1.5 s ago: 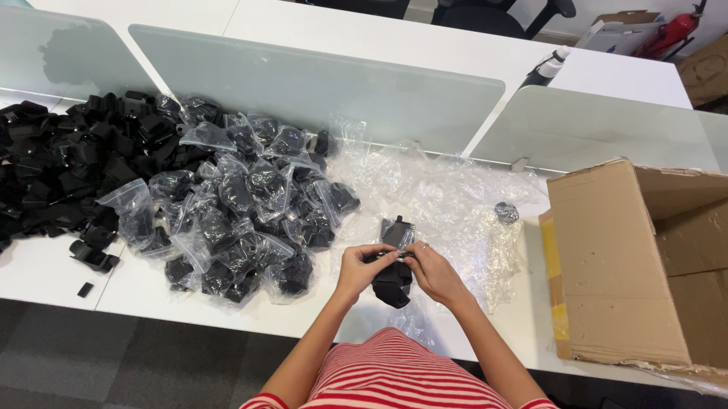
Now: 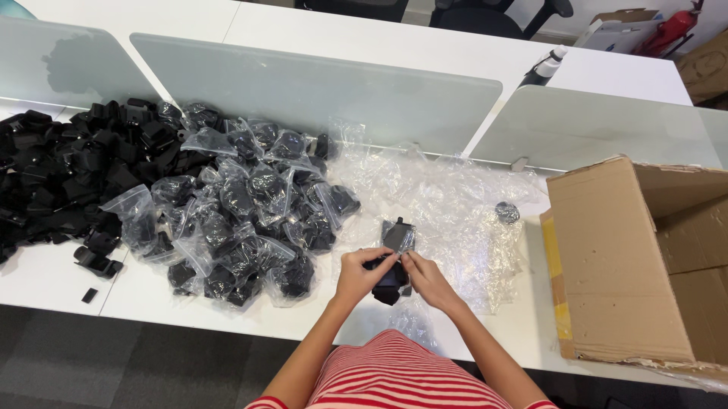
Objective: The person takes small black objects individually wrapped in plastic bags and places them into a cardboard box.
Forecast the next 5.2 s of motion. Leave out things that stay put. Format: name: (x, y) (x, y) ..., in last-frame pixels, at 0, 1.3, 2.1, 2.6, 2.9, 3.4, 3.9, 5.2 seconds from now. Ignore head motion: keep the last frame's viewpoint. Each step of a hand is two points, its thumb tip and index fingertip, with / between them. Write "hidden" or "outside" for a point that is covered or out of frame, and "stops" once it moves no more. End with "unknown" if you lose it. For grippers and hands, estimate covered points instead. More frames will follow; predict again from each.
black strap mount: (389, 283) (400, 276) (421, 269) (422, 271) (425, 271) (427, 271) (427, 273) (420, 277)
clear zip bag: (404, 326) (404, 326) (404, 326) (404, 326) (404, 326) (404, 326) (404, 323) (398, 263)
crinkled clear plastic wrapper: (395, 250) (399, 249) (389, 267) (390, 276) stops
left hand: (394, 261)/(392, 252) (397, 255)/(397, 247) (391, 274)/(373, 240) (384, 298)/(383, 289) (389, 306)/(384, 271) (362, 278)/(364, 256) (389, 331)/(406, 323) (371, 259)/(377, 250)
right hand: (405, 256)/(405, 272) (413, 252)/(390, 258) (427, 256)/(417, 259) (428, 259)/(417, 263) (431, 259)/(420, 262) (433, 259)/(423, 262) (433, 260)/(423, 263) (419, 277)/(409, 257)

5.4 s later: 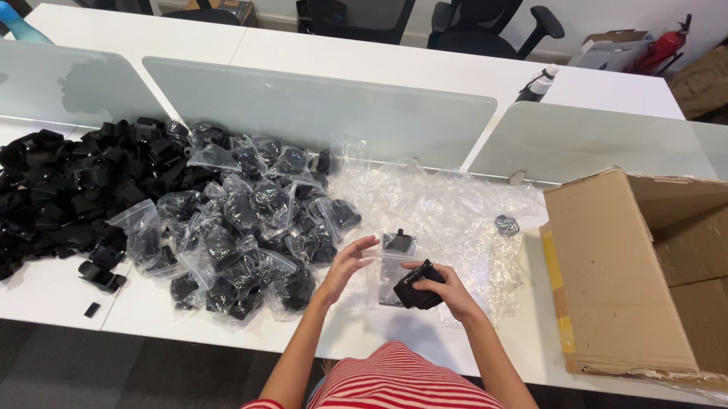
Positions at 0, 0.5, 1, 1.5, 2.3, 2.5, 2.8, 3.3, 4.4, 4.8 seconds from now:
black strap mount: (419, 286) (424, 283) (411, 288) (411, 291) (421, 297) (418, 282) (403, 261) (396, 260) (381, 275) (384, 274)
left hand: (365, 262)/(369, 238) (374, 266)/(373, 262) (381, 271)/(368, 271) (377, 259)/(371, 262) (367, 290)/(390, 268) (374, 286)/(392, 257) (384, 279)/(388, 272) (378, 272)/(378, 246) (370, 266)/(363, 245) (364, 256)/(362, 250)
right hand: (417, 288)/(406, 268) (421, 280)/(414, 259) (405, 296)/(396, 275) (404, 298)/(394, 275) (423, 310)/(407, 290) (415, 294)/(406, 270) (412, 252)/(404, 246) (392, 268)/(400, 252) (385, 287)/(399, 280) (400, 273)/(402, 270)

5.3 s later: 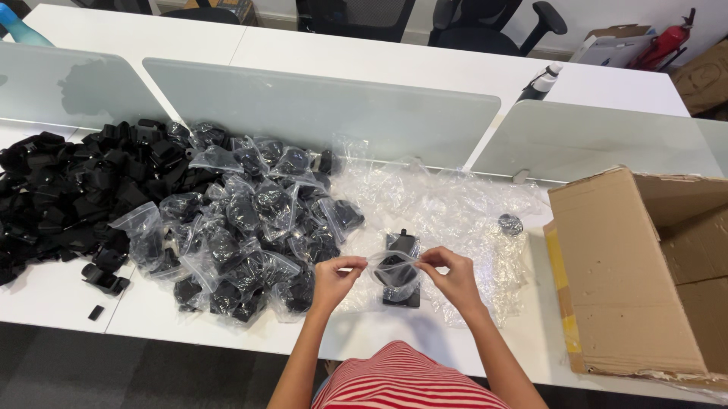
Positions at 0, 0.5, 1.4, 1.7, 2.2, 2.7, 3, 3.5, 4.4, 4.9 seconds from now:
black strap mount: (395, 272) (387, 285) (386, 284) (398, 285) (399, 282) (404, 277) (401, 280) (411, 289) (449, 315) (444, 316)
clear zip bag: (394, 272) (389, 282) (389, 281) (396, 283) (399, 279) (402, 276) (400, 278) (410, 286) (447, 312) (443, 312)
left hand: (359, 265)/(364, 259) (359, 275)/(357, 261) (362, 273)/(363, 271) (369, 280)/(370, 270) (374, 268)/(375, 268) (375, 272)/(376, 266) (378, 274)/(378, 270) (387, 280)/(387, 276) (431, 303)/(428, 298) (433, 303)/(431, 297)
right hand: (418, 265)/(422, 258) (422, 275)/(431, 266) (418, 280)/(420, 275) (422, 276)/(425, 274) (424, 268)/(422, 260) (421, 267)/(422, 265) (424, 271)/(422, 268) (427, 279)/(429, 277) (460, 301)/(459, 297) (457, 304)/(454, 299)

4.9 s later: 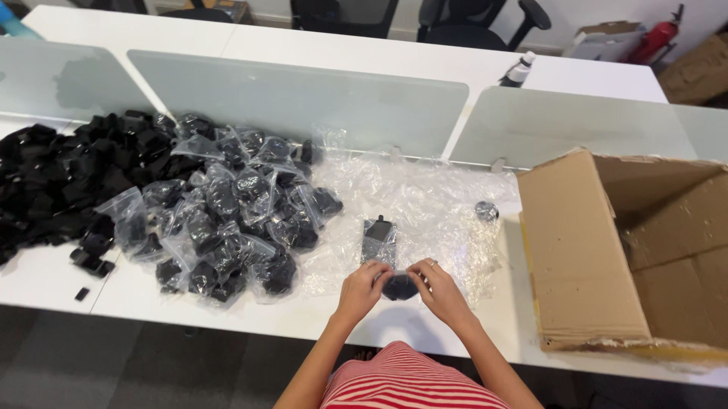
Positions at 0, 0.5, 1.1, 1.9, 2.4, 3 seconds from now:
black strap mount: (399, 287) (397, 290) (426, 301) (575, 372) (648, 379) (703, 283)
clear zip bag: (399, 284) (398, 288) (426, 299) (576, 370) (648, 371) outside
left hand: (390, 275)/(389, 271) (391, 281)/(390, 276) (428, 291)/(427, 287) (573, 362)/(574, 354) (653, 363)/(650, 353) (664, 244)/(661, 231)
right hand: (411, 275)/(409, 271) (409, 284)/(410, 280) (442, 299)/(438, 289) (595, 373)/(601, 366) (695, 382)/(668, 355) (709, 295)/(718, 275)

